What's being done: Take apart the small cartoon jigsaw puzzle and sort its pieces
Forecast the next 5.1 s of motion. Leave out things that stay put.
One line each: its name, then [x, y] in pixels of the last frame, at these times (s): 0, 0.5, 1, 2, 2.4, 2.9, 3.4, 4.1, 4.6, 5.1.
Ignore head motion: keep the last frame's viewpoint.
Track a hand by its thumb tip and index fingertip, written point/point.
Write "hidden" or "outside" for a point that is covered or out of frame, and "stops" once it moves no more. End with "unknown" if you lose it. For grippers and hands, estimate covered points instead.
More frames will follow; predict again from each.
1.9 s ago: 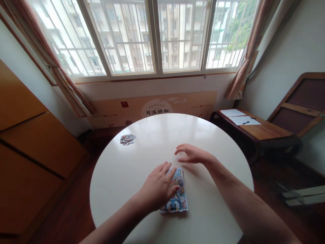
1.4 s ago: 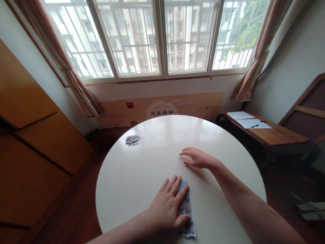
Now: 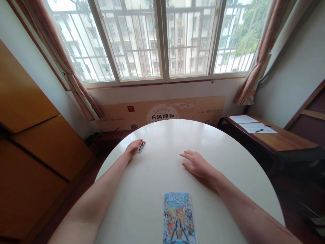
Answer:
pile of small jigsaw pieces: [141, 147] [157, 155] [177, 169] [179, 170] [182, 173] [178, 173] stops
small light blue jigsaw piece: hidden hidden hidden hidden hidden hidden hidden [171, 155] [151, 153] [151, 151]
left hand: [142, 140]/[145, 144] [159, 145]/[162, 151] [177, 155]/[182, 160] [182, 169]/[181, 158] [184, 169]/[182, 158] [170, 155]/[169, 149] [172, 161]/[175, 158] [168, 155]/[169, 152] [150, 154]/[152, 153] [148, 151]/[148, 151]
right hand: [184, 164]/[180, 155] [185, 166]/[180, 159] [188, 191]/[189, 187] [188, 187]/[197, 186] [193, 169]/[193, 168] [190, 165]/[185, 161] [189, 166]/[182, 161] [190, 163]/[182, 159] stops

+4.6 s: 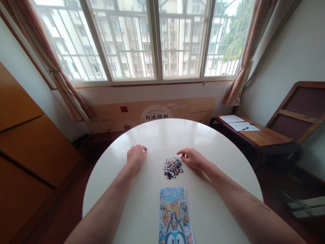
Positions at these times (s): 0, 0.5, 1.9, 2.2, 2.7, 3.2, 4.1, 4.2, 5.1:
left hand: [145, 151]/[147, 151] [143, 149]/[143, 149] [165, 162]/[168, 162] [170, 167]/[172, 157] [169, 163]/[169, 153] [178, 168]/[174, 152] [168, 160]/[167, 152] [169, 162]/[166, 152] [175, 171]/[172, 153]
right hand: [183, 158]/[177, 155] [182, 158]/[177, 156] [179, 166]/[175, 160] [178, 173]/[172, 170] [182, 161]/[177, 158] [183, 157]/[177, 147] [179, 173]/[173, 168] [181, 171]/[176, 167] [180, 162]/[175, 159]

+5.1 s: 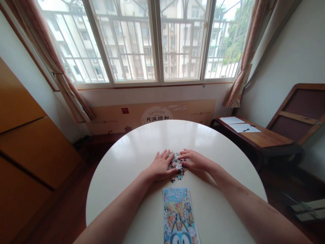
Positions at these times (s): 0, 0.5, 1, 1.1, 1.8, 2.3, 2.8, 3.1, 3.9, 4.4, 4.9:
small jigsaw piece: hidden hidden hidden hidden hidden hidden hidden [172, 152] [155, 151] [151, 147] [153, 146]
left hand: [178, 171]/[174, 154] [172, 161]/[173, 153] [180, 168]/[177, 156] [182, 170]/[178, 156] [177, 171]/[173, 153] [169, 154]/[171, 154] [171, 157]/[173, 156] [171, 155]/[173, 152] [152, 151]/[156, 149] [151, 146]/[152, 147] [151, 147]/[152, 147]
right hand: [183, 163]/[177, 160] [183, 174]/[177, 169] [185, 159]/[181, 151] [185, 157]/[182, 149] [182, 156]/[177, 151] [180, 154]/[177, 152] [179, 154]/[176, 152] [185, 147]/[181, 147] [189, 146]/[184, 149] [189, 145]/[184, 150] [179, 155]/[175, 158]

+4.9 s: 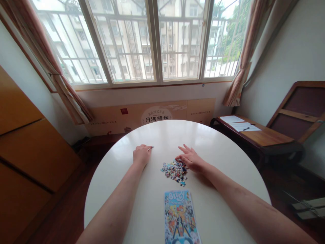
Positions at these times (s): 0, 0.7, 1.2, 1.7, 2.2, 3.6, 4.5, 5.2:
small jigsaw piece: hidden [173, 157] [150, 155] [148, 149] [151, 148] [152, 147] [152, 147] hidden
left hand: [150, 149]/[152, 148] [172, 157]/[176, 156] [151, 156]/[153, 157] [144, 150]/[150, 147] [153, 150]/[155, 148] [151, 149]/[152, 147] [151, 150]/[151, 147] [155, 150]/[154, 146]
right hand: [180, 157]/[176, 160] [182, 152]/[179, 147] stops

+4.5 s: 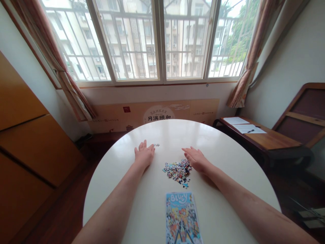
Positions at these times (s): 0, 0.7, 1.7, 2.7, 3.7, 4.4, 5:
small purple-blue jigsaw piece: hidden hidden hidden hidden [180, 154] [164, 153] [164, 151]
left hand: [153, 148]/[153, 146] [157, 149]/[156, 145] [158, 150]/[158, 146] [167, 156]/[160, 164] [178, 156]/[180, 154] [164, 151]/[164, 154] [150, 148]/[151, 144]

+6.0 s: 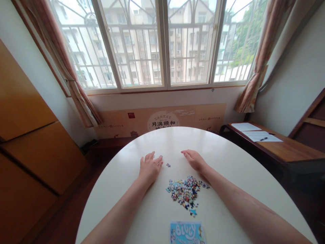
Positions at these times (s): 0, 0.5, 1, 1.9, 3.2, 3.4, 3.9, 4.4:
small purple-blue jigsaw piece: [168, 165] [168, 165] [168, 165] [168, 165] [162, 157] stops
left hand: [161, 162]/[162, 158] [157, 161]/[158, 158] [153, 160]/[154, 158] [159, 162]/[159, 158] [163, 166]/[162, 161] [161, 164]/[160, 160] [161, 164]/[161, 159] [171, 174]/[165, 178]

